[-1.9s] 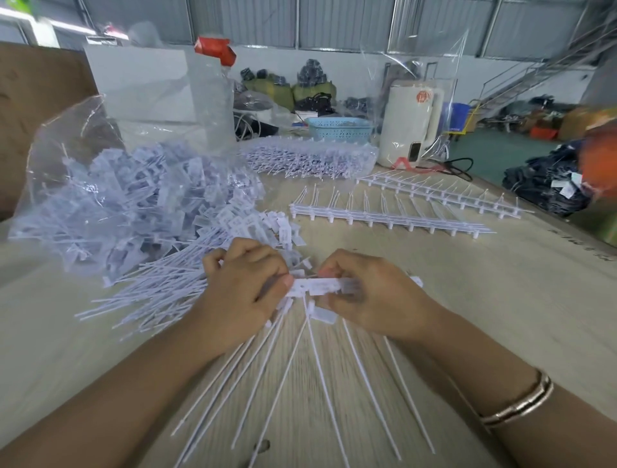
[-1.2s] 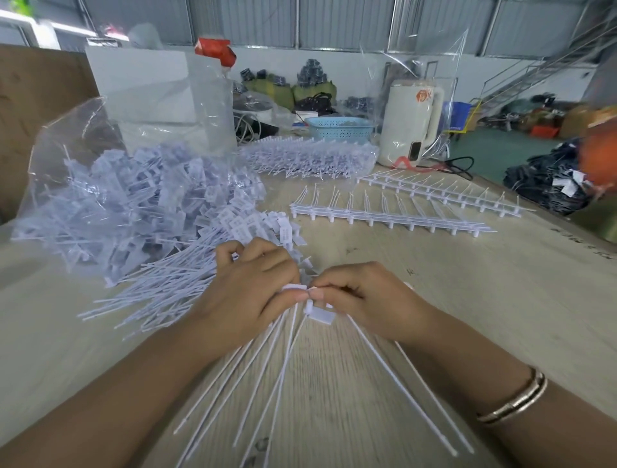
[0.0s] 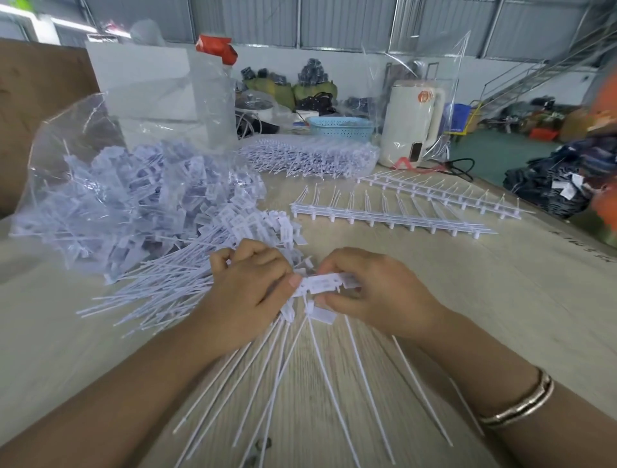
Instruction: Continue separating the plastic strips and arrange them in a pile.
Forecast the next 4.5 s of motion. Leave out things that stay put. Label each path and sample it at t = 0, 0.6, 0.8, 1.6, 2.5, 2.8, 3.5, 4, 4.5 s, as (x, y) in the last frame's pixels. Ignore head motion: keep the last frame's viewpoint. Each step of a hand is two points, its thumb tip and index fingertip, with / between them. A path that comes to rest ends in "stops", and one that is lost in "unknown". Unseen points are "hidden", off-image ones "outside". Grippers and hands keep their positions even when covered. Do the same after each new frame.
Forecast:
row of white plastic tag strips: (337, 283) (352, 298) (354, 299) (347, 278) (323, 281) (337, 294) (326, 280) (320, 285) (313, 288)
left hand: (300, 275)/(287, 291) (305, 283)/(286, 289) (303, 275)/(289, 289) (291, 275)/(281, 279) (303, 276)/(290, 286) (303, 276)/(288, 282) (286, 255)/(295, 263) (306, 284)/(295, 293) (310, 284)/(292, 289)
right hand: (315, 296)/(314, 273) (312, 278)/(308, 290) (315, 278)/(304, 284) (320, 289)/(319, 267) (308, 286)/(305, 271) (312, 275)/(308, 285) (299, 295)/(308, 263) (307, 297)/(312, 283) (313, 280)/(306, 303)

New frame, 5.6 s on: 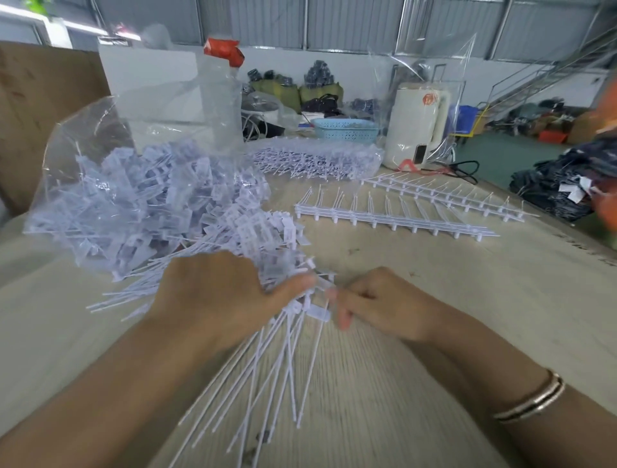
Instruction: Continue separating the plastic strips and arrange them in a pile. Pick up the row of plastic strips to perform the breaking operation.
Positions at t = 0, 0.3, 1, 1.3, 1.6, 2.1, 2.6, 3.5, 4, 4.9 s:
bunch of separated white plastic tag strips: (280, 326) (260, 324) (210, 234) hidden hidden hidden hidden hidden hidden hidden
pile of loose white plastic tag strips: (210, 256) (210, 256) (219, 264) (217, 268) (216, 266) (210, 266) (200, 267) stops
row of white plastic tag strips: hidden hidden hidden hidden hidden hidden hidden (381, 231) (380, 335) (251, 273)
left hand: (316, 291)/(233, 312) (305, 318)/(260, 312) (206, 229)/(198, 212) (231, 252)/(217, 214) (278, 282)/(266, 218) (264, 287)/(279, 226) (322, 320)/(335, 312) (331, 315)/(344, 315) (351, 246)/(364, 269) (276, 199)/(303, 180)
right hand: (323, 285)/(339, 325) (290, 302)/(297, 329) (390, 222)/(363, 257) (353, 247)/(341, 256) (304, 287)/(312, 250) (299, 280)/(296, 239) (352, 231)/(344, 222) (345, 220)/(340, 220) (311, 214)/(299, 204) (326, 168)/(316, 164)

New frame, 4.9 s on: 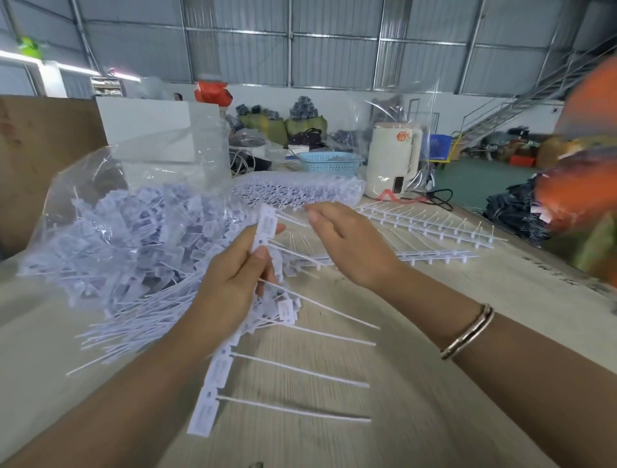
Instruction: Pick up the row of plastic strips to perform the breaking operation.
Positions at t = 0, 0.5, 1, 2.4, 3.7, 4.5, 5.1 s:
row of white plastic tag strips: (243, 311) (251, 303) (315, 291) (383, 311) (386, 308) (379, 312) (395, 302)
left hand: (265, 242)/(289, 225) (286, 259)/(311, 256) (300, 301)/(317, 274) (297, 327)/(289, 325) (302, 318)/(292, 327) (303, 323)/(287, 327) (278, 305)/(281, 318)
right hand: (308, 213)/(300, 208) (325, 225)/(287, 182) (338, 254)/(347, 263) (297, 327)/(301, 314) (291, 332)/(292, 298) (301, 333)/(303, 321) (322, 296)/(306, 295)

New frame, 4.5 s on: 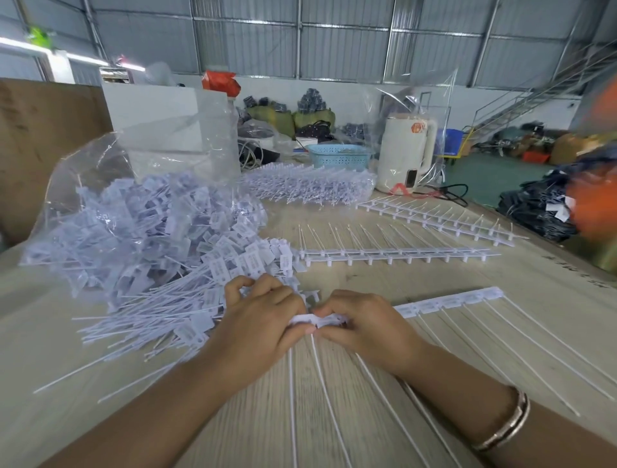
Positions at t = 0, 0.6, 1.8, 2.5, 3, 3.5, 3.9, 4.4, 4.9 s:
row of white plastic tag strips: (397, 312) (416, 301) (383, 301) (389, 308) (390, 310) (404, 308) (392, 316) (383, 313) (379, 314)
bunch of separated white plastic tag strips: (288, 343) (279, 338) (283, 341) (283, 344) (282, 340) (280, 338) (274, 345) (283, 342) (282, 344)
left hand: (315, 322)/(298, 324) (290, 302)/(293, 315) (298, 302)/(292, 316) (315, 316)/(303, 322) (304, 301)/(307, 308) (298, 305)/(293, 308) (307, 299)/(309, 304) (298, 302)/(296, 312) (306, 311)/(291, 319)
right hand: (312, 331)/(314, 318) (336, 293)/(319, 291) (319, 318)/(310, 297) (307, 322)/(300, 313) (312, 305)/(309, 321) (319, 314)/(317, 295) (309, 317)/(300, 281) (319, 314)/(310, 291) (306, 320)/(299, 305)

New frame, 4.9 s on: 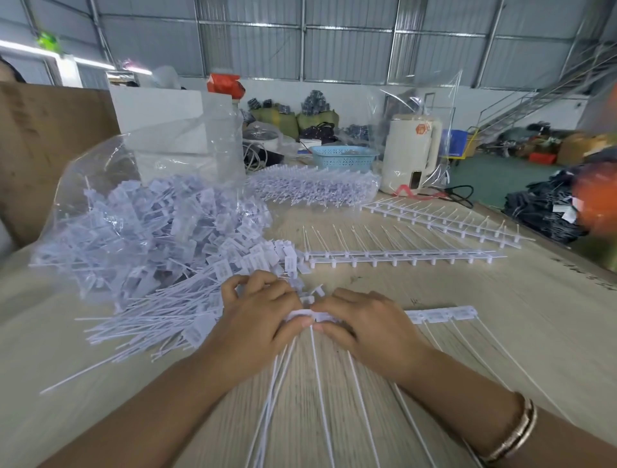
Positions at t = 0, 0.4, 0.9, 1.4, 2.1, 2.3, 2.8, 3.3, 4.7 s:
row of white plastic tag strips: (384, 317) (397, 317) (399, 315) (378, 314) (371, 318) (382, 319) (390, 313) (370, 320) (400, 303)
left hand: (311, 312)/(296, 321) (309, 309)/(303, 321) (297, 303)/(296, 304) (306, 303)/(303, 318) (313, 315)/(301, 320) (311, 314)/(301, 321) (289, 294)/(288, 306) (313, 308)/(301, 325) (292, 299)/(284, 309)
right hand: (310, 322)/(304, 307) (321, 309)/(308, 311) (315, 328)/(312, 291) (312, 328)/(312, 297) (313, 325)/(314, 318) (313, 321)/(314, 322) (322, 319)/(319, 294) (298, 337)/(307, 301) (351, 299)/(344, 287)

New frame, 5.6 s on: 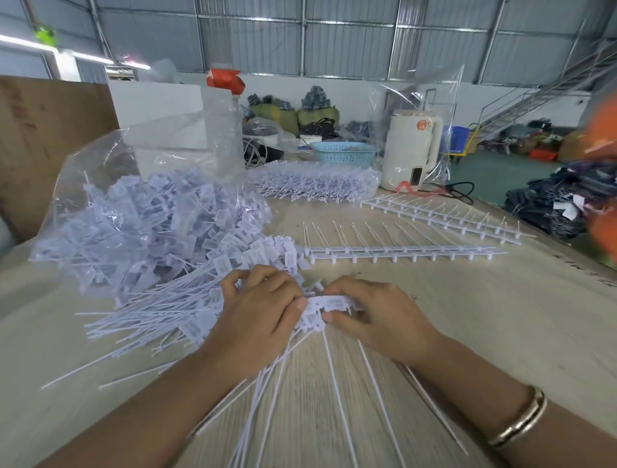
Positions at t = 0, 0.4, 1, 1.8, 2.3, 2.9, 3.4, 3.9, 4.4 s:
row of white plastic tag strips: (359, 308) (355, 312) (368, 313) (387, 310) (354, 312) (343, 313) (353, 320) (350, 308) (330, 299)
left hand: (301, 295)/(299, 312) (314, 308)/(303, 313) (307, 295)/(303, 306) (279, 288)/(282, 301) (318, 307)/(312, 316) (305, 301)/(293, 315) (306, 298)/(300, 311) (298, 294)/(291, 290) (303, 295)/(297, 310)
right hand: (321, 312)/(320, 295) (316, 316)/(310, 301) (324, 296)/(325, 315) (343, 295)/(327, 288) (302, 321)/(303, 275) (315, 316)/(318, 307) (317, 303)/(312, 316) (318, 317)/(321, 295) (325, 312)/(321, 289)

